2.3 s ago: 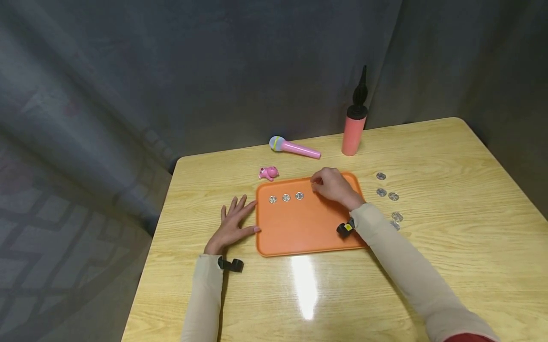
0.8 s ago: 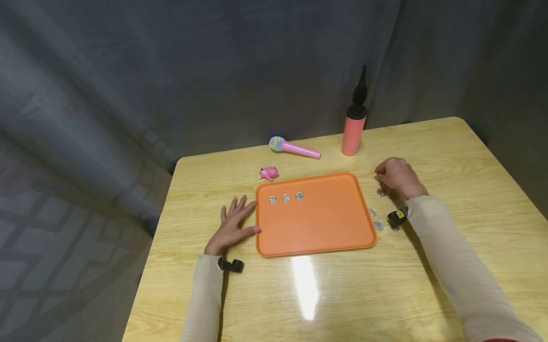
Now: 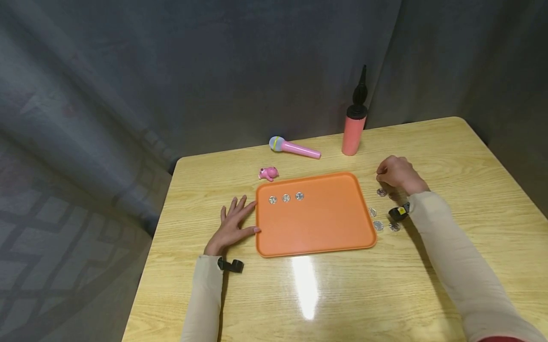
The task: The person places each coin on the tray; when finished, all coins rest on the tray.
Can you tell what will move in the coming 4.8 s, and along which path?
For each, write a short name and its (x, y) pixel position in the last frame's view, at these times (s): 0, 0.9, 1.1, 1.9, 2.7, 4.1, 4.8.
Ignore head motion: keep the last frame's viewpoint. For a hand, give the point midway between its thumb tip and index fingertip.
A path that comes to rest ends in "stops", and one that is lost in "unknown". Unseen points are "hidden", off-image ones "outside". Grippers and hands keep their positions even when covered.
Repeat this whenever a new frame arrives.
silver coin: hidden (382, 175) (382, 175) hidden (382, 178) (321, 191) (314, 193)
right hand: (383, 176) (386, 175) (387, 174) (384, 179) (386, 178) (324, 189) (315, 193)

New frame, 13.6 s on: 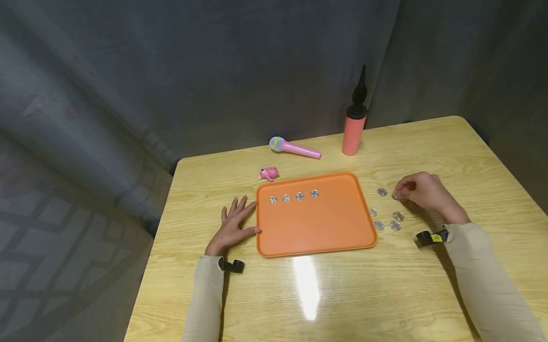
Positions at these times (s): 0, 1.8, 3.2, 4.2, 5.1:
silver coin: (396, 196) (332, 190) stops
right hand: (402, 193) (336, 188) (338, 183) (385, 181) (389, 190)

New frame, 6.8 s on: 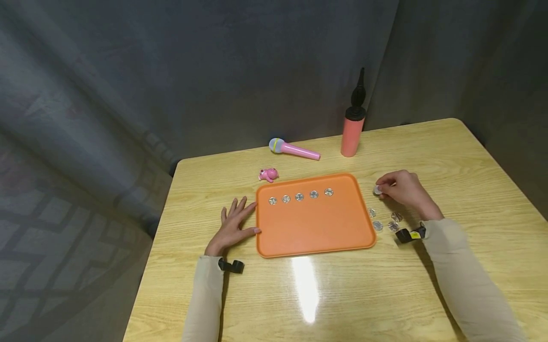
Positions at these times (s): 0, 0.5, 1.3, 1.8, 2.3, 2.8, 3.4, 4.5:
silver coin: (377, 190) (348, 192) (298, 208) (281, 214) (274, 216) stops
right hand: (384, 187) (353, 188) (300, 206) (282, 213) (273, 217) (272, 218) (288, 206) (391, 202)

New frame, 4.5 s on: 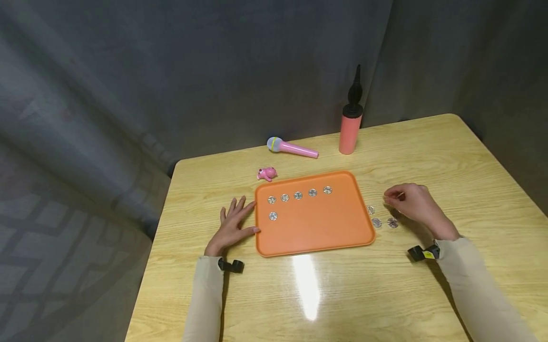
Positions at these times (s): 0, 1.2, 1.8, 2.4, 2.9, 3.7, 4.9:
silver coin: (395, 213) (399, 209) (400, 208) (396, 209) (380, 200) (323, 201) (287, 214)
right hand: (389, 199) (403, 208) (403, 211) (402, 207) (387, 198) (328, 200) (289, 214)

